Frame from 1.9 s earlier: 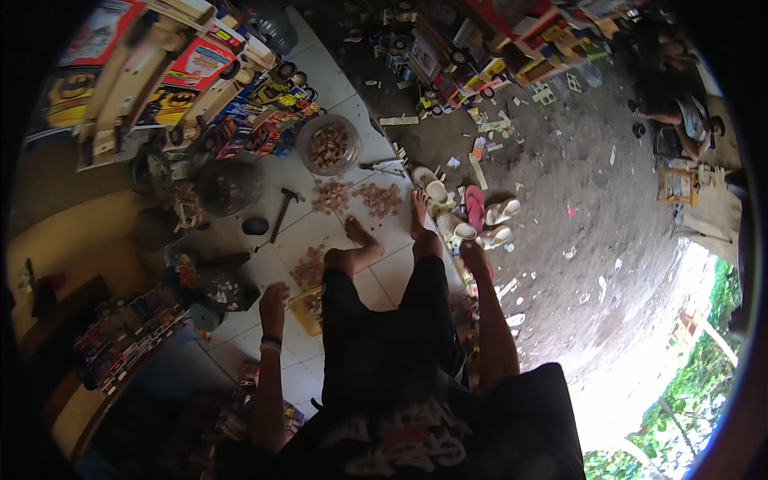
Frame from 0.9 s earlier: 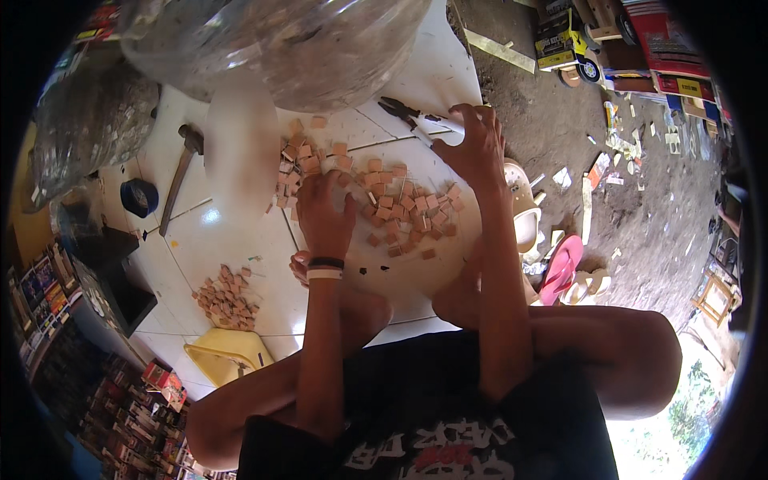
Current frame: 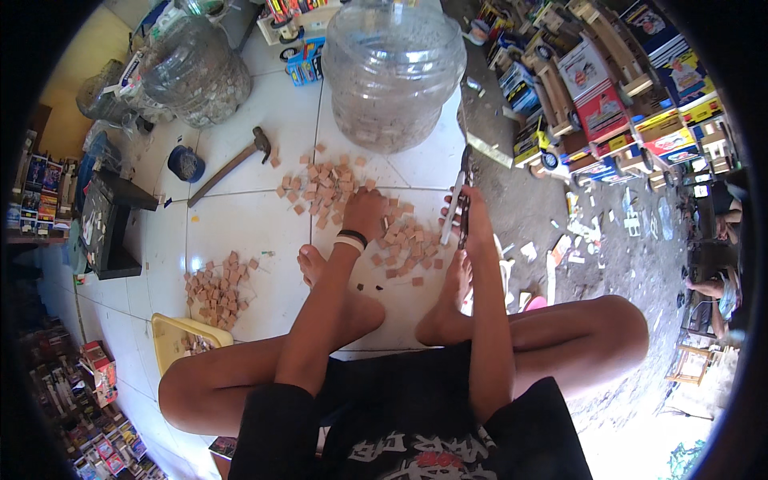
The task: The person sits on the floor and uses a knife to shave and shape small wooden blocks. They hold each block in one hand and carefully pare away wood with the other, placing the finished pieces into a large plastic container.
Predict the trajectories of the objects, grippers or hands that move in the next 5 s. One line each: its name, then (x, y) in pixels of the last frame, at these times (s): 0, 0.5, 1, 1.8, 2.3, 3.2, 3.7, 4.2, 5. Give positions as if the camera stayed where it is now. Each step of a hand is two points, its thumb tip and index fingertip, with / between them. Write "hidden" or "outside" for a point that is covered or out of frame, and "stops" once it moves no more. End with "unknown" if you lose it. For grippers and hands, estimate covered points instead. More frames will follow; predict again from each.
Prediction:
pliers with worn white handles: (458, 202) (469, 240) (410, 269) (406, 297) (393, 286) (394, 290) (386, 296) (380, 275) (407, 285)
small wooden square with wire: hidden (359, 178) (331, 232) (365, 257) (351, 248) (350, 259) (337, 264) (349, 238) (354, 241)
left hand: (383, 212)/(383, 209) (379, 180)/(376, 173) (334, 241)/(333, 222) (374, 268)/(368, 243) (355, 257)/(353, 238) (350, 255)/(349, 244) (340, 256)/(336, 246) (351, 240)/(348, 226) (351, 241)/(353, 236)
right hand: (461, 187)/(451, 191) (454, 225)/(463, 207) (400, 297)/(423, 243) (398, 312)/(410, 263) (391, 305)/(400, 255) (384, 325)/(391, 267) (376, 336)/(380, 278) (383, 310)/(385, 257) (403, 316)/(404, 269)

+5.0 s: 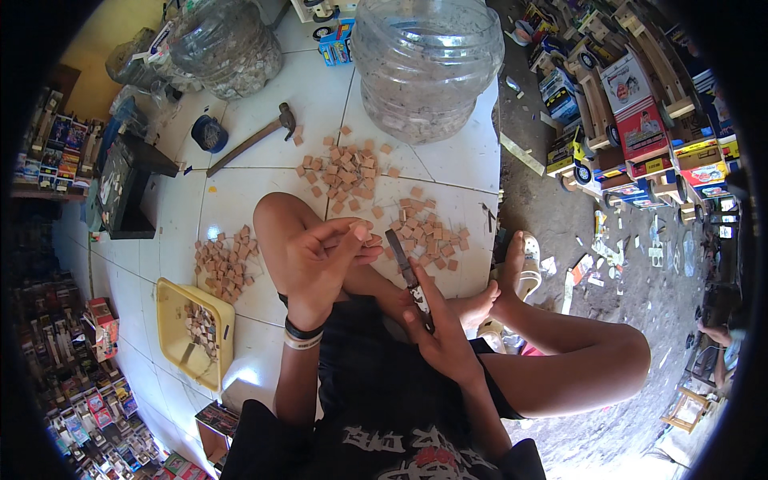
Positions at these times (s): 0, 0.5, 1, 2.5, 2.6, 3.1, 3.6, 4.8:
pliers with worn white handles: (413, 284) (416, 291) (421, 315) (433, 308) (432, 308) (447, 282) (440, 279) (433, 278)
small wooden square with wire: (364, 230) (372, 229) (390, 236) (410, 250) (408, 250) hidden hidden hidden
left hand: (359, 229)/(364, 224) (370, 227)/(372, 221) (403, 249)/(414, 241) (404, 257)/(407, 242) (401, 261)/(404, 246) (368, 207)/(363, 197) (368, 207)/(363, 195) (402, 200)/(399, 193)
right hand: (406, 315)/(414, 266) (408, 320)/(421, 272) (419, 351)/(407, 293) (418, 340)/(425, 289) (415, 339)/(405, 316) (432, 289)/(446, 277) (425, 288)/(434, 277) (418, 289)/(441, 261)

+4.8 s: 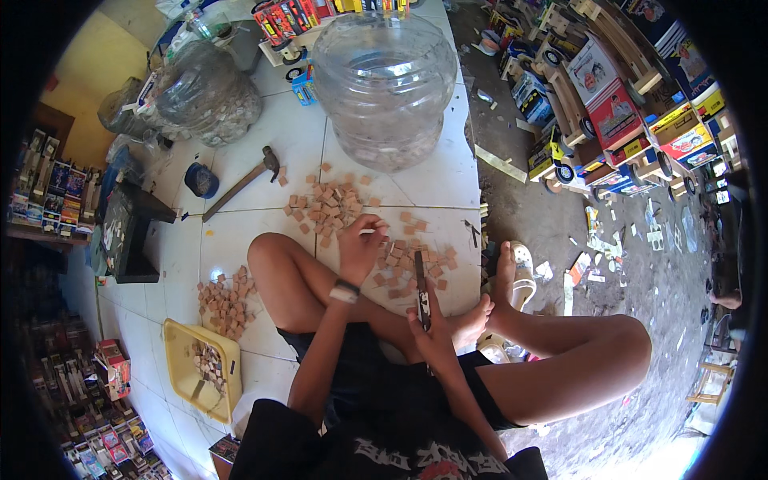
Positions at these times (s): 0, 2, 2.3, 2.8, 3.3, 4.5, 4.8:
pliers with worn white handles: (422, 299) (392, 301) (417, 299) (407, 306) (409, 309) (419, 322) (418, 323)
small wooden square with wire: (370, 232) (363, 258) (354, 250) (358, 255) (364, 251) (389, 264) (388, 266)
left hand: (385, 228)/(382, 221) (364, 263)/(363, 252) (352, 253)/(350, 241) (357, 255)/(356, 244) (379, 258)/(377, 242) (388, 273)/(391, 258) (388, 275)/(390, 260)
right hand: (409, 312)/(429, 281) (396, 332)/(402, 282) (413, 324)/(424, 280) (402, 328)/(409, 282) (400, 332)/(413, 286) (409, 342)/(414, 307) (408, 345)/(413, 307)

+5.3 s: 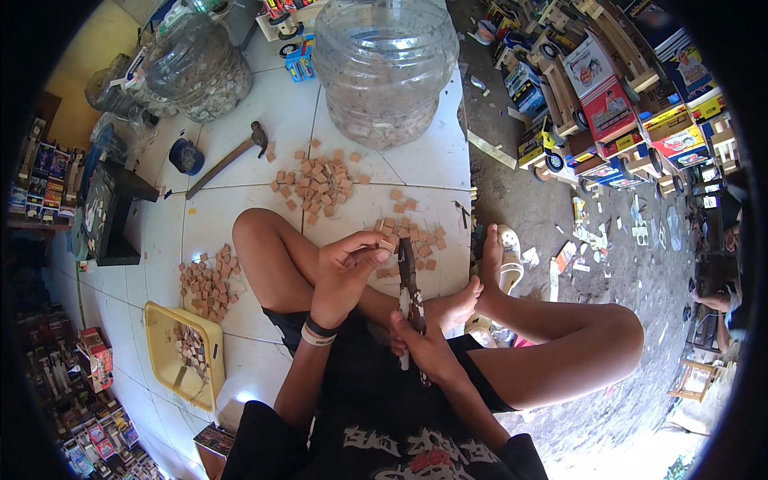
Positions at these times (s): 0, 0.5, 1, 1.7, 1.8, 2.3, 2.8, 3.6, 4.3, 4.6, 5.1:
pliers with worn white handles: (410, 300) (431, 288) (421, 292) (416, 290) (416, 290) (414, 289) (412, 287) (405, 295) (412, 269) (400, 275) (402, 278)
small wooden square with wire: hidden hidden hidden (373, 238) (373, 238) (375, 237) (380, 234) (377, 234) (357, 214) (359, 223) (360, 221)
left hand: (385, 254)/(388, 238) (358, 231)/(356, 219) (359, 229)/(362, 222) (383, 243)/(381, 231) (383, 242)/(381, 231) (384, 243)/(384, 230) (386, 238)/(385, 227) (379, 238)/(380, 226) (353, 211)/(358, 206) (357, 219)/(361, 216) (378, 226)/(382, 212)
right hand: (392, 315)/(390, 319) (414, 302)/(419, 287) (405, 305)/(411, 291) (402, 306)/(414, 283) (401, 306)/(413, 283) (402, 306)/(413, 285) (399, 304)/(411, 278) (388, 316)/(388, 293) (411, 292)/(420, 247) (395, 299)/(403, 253) (394, 306)/(396, 269)

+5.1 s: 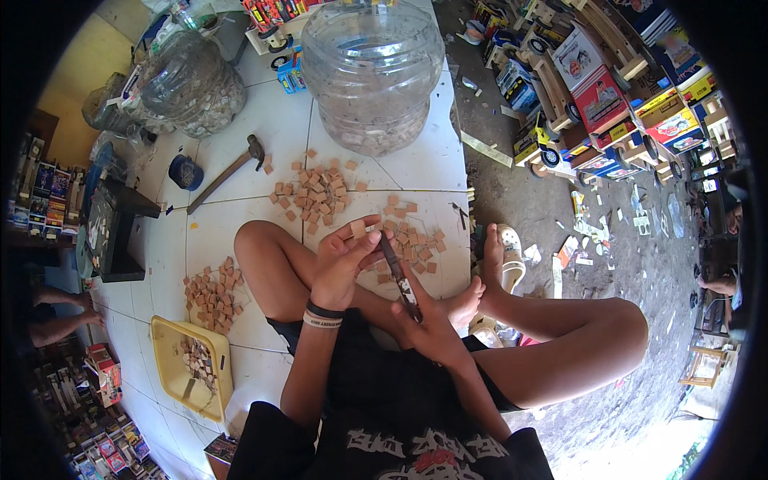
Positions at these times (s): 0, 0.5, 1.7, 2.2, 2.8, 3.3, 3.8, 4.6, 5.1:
pliers with worn white handles: (402, 282) (405, 298) (410, 288) (433, 282) (428, 282) (430, 267) (425, 239) (372, 238) (385, 244)
small wooden square with wire: (358, 228) (365, 228) (387, 245) hidden hidden hidden hidden hidden hidden
small wooden square with wire: hidden hidden hidden hidden hidden (381, 196) (388, 202) (322, 213) (336, 210)
left hand: (375, 232)/(379, 218) (356, 226)/(366, 219) (389, 248)/(391, 239) (357, 222)/(354, 211) (343, 188)/(339, 176) (389, 201)/(387, 193) (387, 206)/(390, 194) (327, 214)/(324, 204) (341, 214)/(337, 200)
right hand: (395, 311)/(396, 273) (397, 315)/(395, 284) (399, 304)/(405, 297) (419, 297)/(432, 274) (414, 297)/(423, 279) (421, 281)/(430, 262) (423, 261)/(424, 233) (376, 262)/(371, 234) (386, 277)/(379, 249)

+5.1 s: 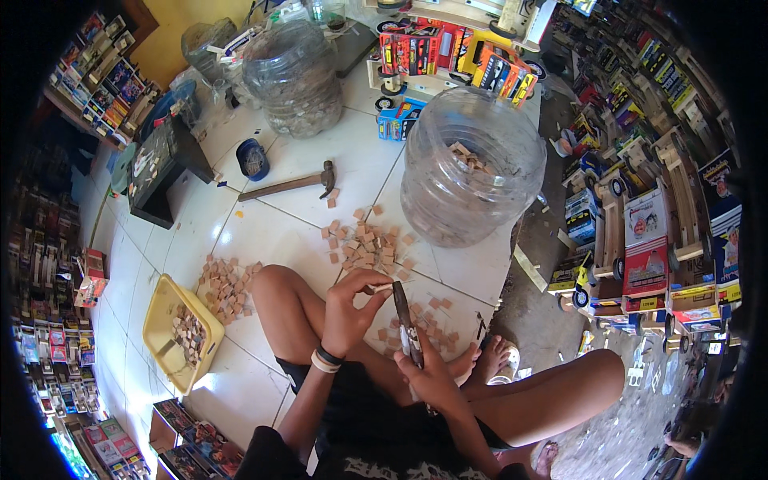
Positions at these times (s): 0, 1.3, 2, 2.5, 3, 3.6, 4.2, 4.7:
pliers with worn white handles: (408, 330) (413, 331) (426, 284) (415, 295) (416, 296) (418, 309) (419, 300) (379, 287)
left hand: (384, 293)/(387, 280) (385, 299)/(384, 291) (364, 287)/(362, 282) (374, 287)/(379, 286) (373, 289)/(375, 286) (379, 288)/(380, 285) (375, 283)/(379, 281) (350, 272)/(353, 269)
right hand: (396, 359)/(400, 331) (402, 352)/(410, 320) (413, 336)/(419, 310) (413, 340)/(418, 310) (417, 341)/(423, 311) (410, 343)/(415, 317) (413, 339)/(418, 310) (389, 334)/(395, 297)

